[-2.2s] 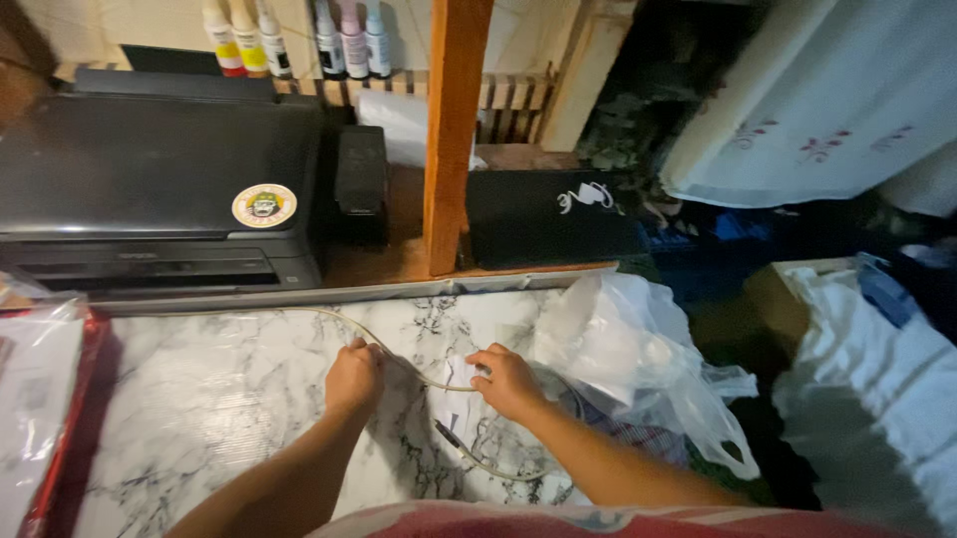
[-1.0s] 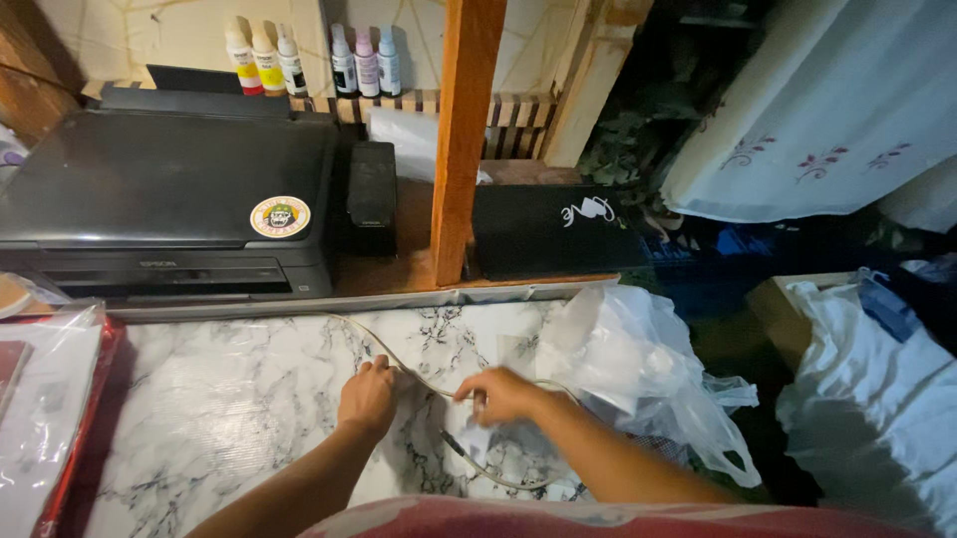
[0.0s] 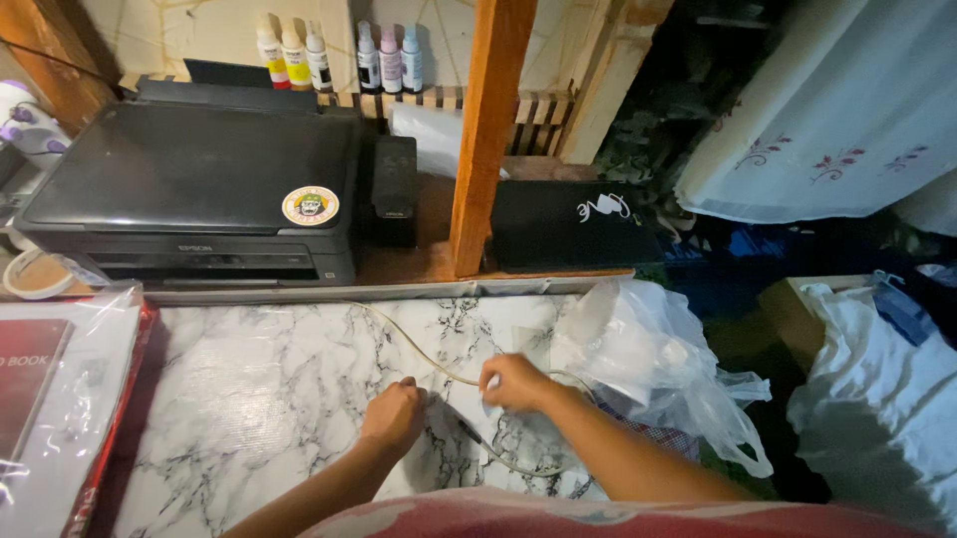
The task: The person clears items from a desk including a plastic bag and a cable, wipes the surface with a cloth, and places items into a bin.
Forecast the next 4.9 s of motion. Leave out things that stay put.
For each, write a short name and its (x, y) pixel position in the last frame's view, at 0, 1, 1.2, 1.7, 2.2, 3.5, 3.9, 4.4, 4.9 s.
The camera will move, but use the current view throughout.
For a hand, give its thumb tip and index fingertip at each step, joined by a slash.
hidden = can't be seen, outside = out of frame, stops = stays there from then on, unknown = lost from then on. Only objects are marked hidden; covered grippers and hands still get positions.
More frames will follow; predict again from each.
large translucent white plastic bag: (652, 363) (652, 363) (652, 363) (652, 363) (652, 363) (688, 300) (645, 313) (557, 318) (487, 350)
small white paper scrap: (492, 383) (469, 386) (469, 354) (450, 361) hidden hidden hidden hidden hidden
left hand: (417, 402)/(415, 409) (451, 387)/(449, 379) (456, 356)/(457, 354) (438, 355)/(438, 353) (509, 378)/(508, 368) (631, 340)/(647, 331) (635, 280)/(634, 260) (531, 232)/(538, 233) (459, 314)/(446, 298)
right hand: (489, 400)/(485, 391) (479, 388)/(483, 393) (467, 353)/(469, 358) (449, 353)/(446, 351) (522, 349)/(512, 345) (825, 198)/(802, 201) (693, 225)/(705, 210) (629, 229)/(604, 226) (552, 397)/(561, 374)

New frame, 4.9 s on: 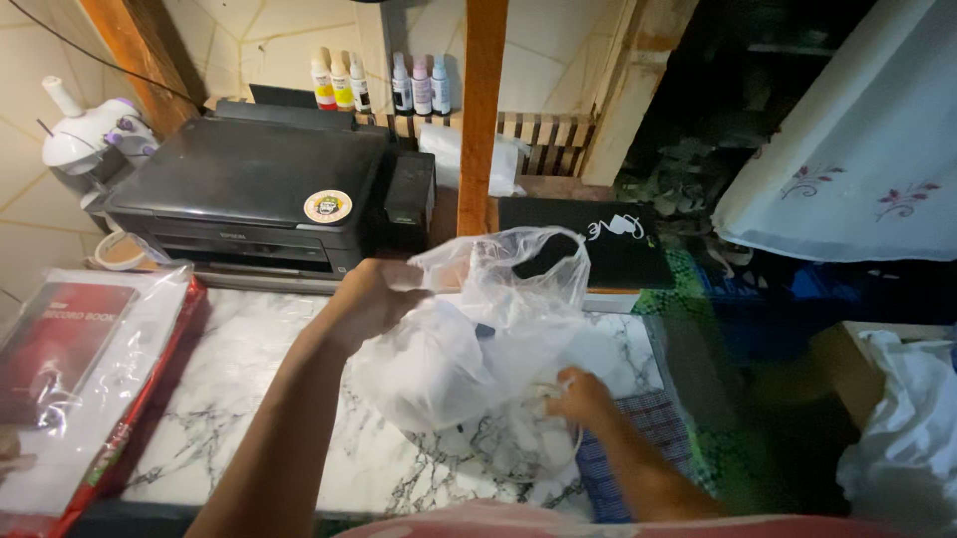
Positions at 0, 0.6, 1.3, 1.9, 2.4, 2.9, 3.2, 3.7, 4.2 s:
large translucent white plastic bag: (464, 341) (469, 351) (494, 360) (486, 349) (480, 351) (471, 362) (487, 373) (485, 377) (544, 385)
translucent plastic sheets: (601, 356) (601, 356) (609, 352) (686, 256) (653, 222) (509, 316) hidden hidden hidden
left hand: (426, 298)/(422, 285) (402, 308)/(429, 258) (489, 288)/(513, 283) (452, 284)/(488, 251) (430, 311)/(451, 265) (435, 302)/(444, 233) (444, 310)/(460, 238) (440, 297)/(463, 248) (513, 403)/(519, 396)
right hand: (541, 403)/(554, 382) (521, 441)/(555, 387) (562, 401)/(567, 377) (661, 269)/(670, 255) (630, 230)/(628, 227) (499, 359)/(494, 331) (460, 331)/(474, 337) (565, 322)/(577, 272) (654, 271)/(653, 267)

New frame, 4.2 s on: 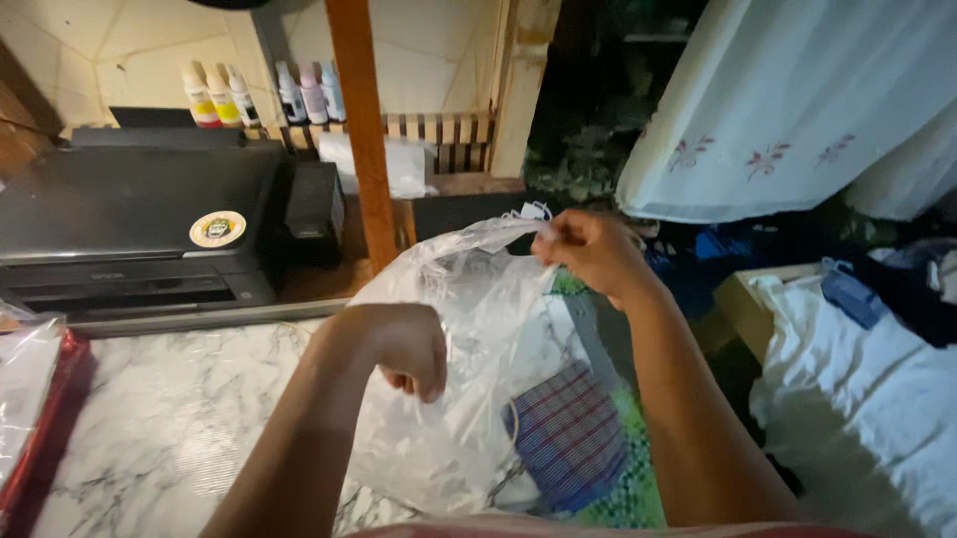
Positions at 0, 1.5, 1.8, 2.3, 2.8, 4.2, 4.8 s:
large translucent white plastic bag: (449, 374) (643, 201) (680, 173) (658, 130) (625, 91) (555, 131) (510, 140)
left hand: (422, 398)/(430, 389) (726, 150)/(702, 149) (729, 114)/(709, 116) (720, 69)/(697, 71) (677, 31)/(663, 32) (529, 176)/(530, 199) (553, 175)/(546, 195)
right hand: (539, 245)/(539, 241) (609, 33)/(594, 33) (609, 25)/(591, 13) outside outside (557, 54)/(550, 53) (531, 121)/(528, 120)

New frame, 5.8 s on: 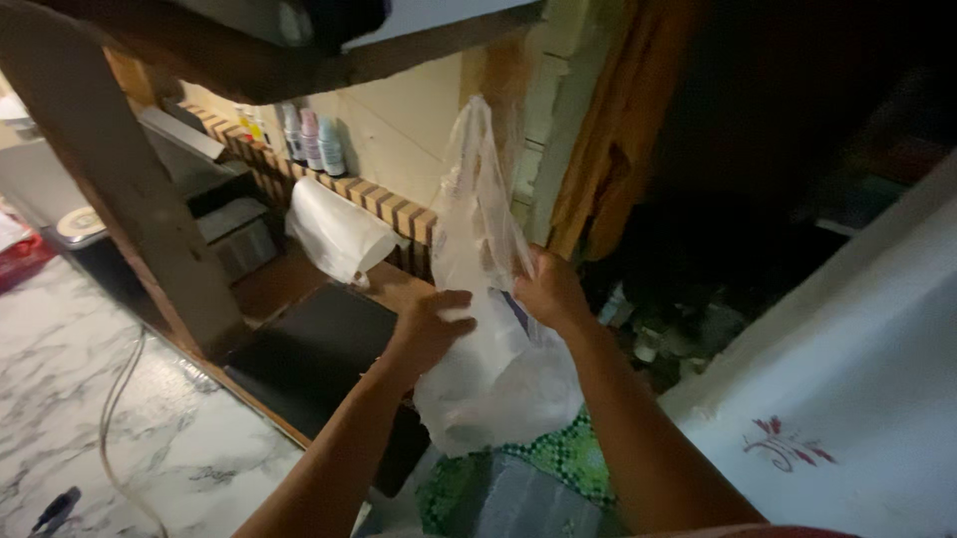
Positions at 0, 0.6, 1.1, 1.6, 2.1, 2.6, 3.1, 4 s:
small plastic bag holding a white roll: (338, 230) (338, 230) (338, 230) (338, 230) (338, 230) (338, 230) (342, 241) (272, 406)
left hand: (476, 323)/(474, 301) (459, 358)/(457, 308) (463, 456)/(476, 428) (341, 466)/(347, 441) (310, 449)/(305, 452) (291, 442)/(275, 439) (245, 431)/(247, 423) (242, 286)/(233, 270)
right hand: (519, 279)/(518, 252) (522, 292)/(529, 276) (366, 311)/(367, 289) (408, 378)/(419, 337) (366, 384)/(379, 341) (347, 322)/(358, 302) (358, 251)/(360, 272) (263, 349)/(270, 323)

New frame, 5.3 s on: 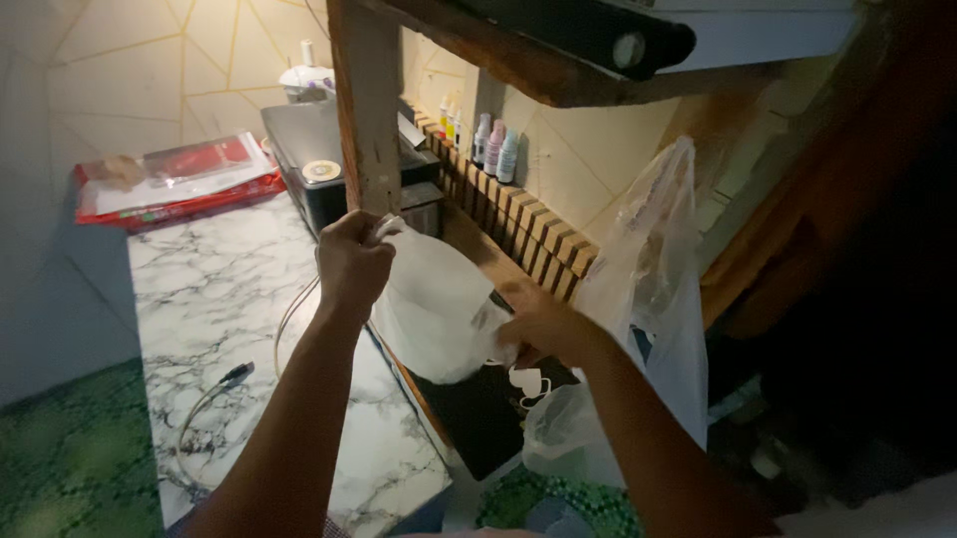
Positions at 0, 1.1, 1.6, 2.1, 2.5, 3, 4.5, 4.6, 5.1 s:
large translucent white plastic bag: (643, 314) (643, 314) (679, 346) (759, 313) (758, 300) (754, 321) (757, 332) (764, 329) (769, 319)
small plastic bag holding a white roll: (437, 309) (610, 316) (617, 280) (683, 266) (644, 233) (634, 229) (638, 235) stops
left hand: (386, 245)/(389, 228) (581, 255)/(591, 232) (589, 223)/(614, 217) (671, 199)/(693, 177) (702, 133)/(704, 120) (691, 129)/(680, 133) stops
right hand: (489, 336)/(497, 298) (648, 218)/(655, 212) (680, 306)/(692, 304) (730, 254)/(741, 234) (687, 194)/(703, 191) (684, 172)/(712, 136) (713, 148)/(711, 128) (711, 145)/(707, 130) (709, 156)/(708, 130)

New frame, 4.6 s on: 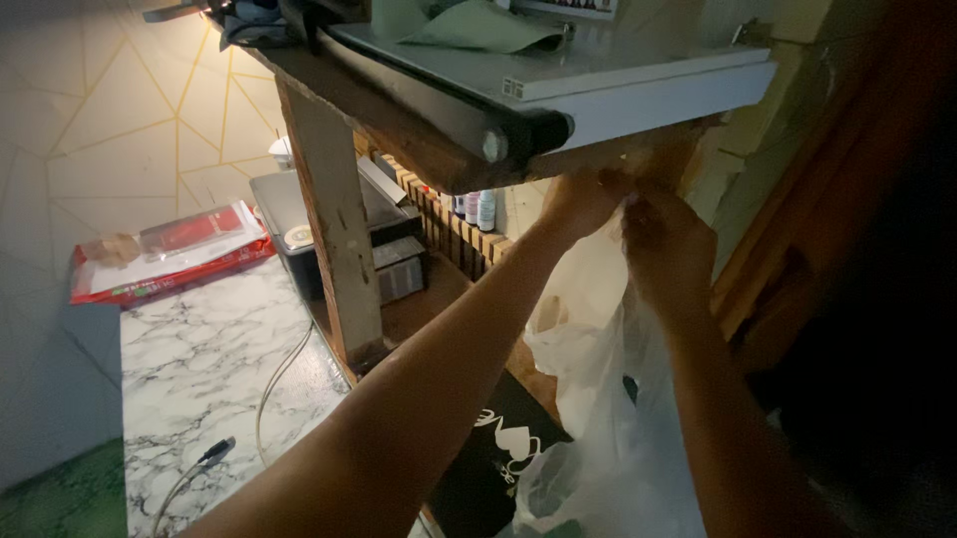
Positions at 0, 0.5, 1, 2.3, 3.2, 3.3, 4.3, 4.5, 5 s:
large translucent white plastic bag: (616, 418) (624, 414) (628, 426) (613, 425) (608, 419) (599, 413) (646, 424) (648, 462) outside
small plastic bag holding a white roll: (583, 291) (585, 297) (576, 300) (585, 310) (574, 306) (570, 297) (587, 291) (589, 304) (545, 318)
left hand: (631, 180)/(623, 181) (625, 183)/(623, 185) (618, 191)/(623, 189) (626, 234)/(626, 198) (594, 220)/(579, 180) (607, 206)/(596, 175) (619, 176)/(620, 179) (620, 201)/(608, 208) (584, 462)/(584, 443)
right hand: (637, 203)/(634, 188) (639, 213)/(636, 188) (636, 224)/(627, 195) (632, 237)/(637, 198) (620, 258)/(633, 251) (625, 247)/(630, 248) (720, 265)/(715, 258) (704, 310)/(695, 299) (633, 340)/(618, 327)

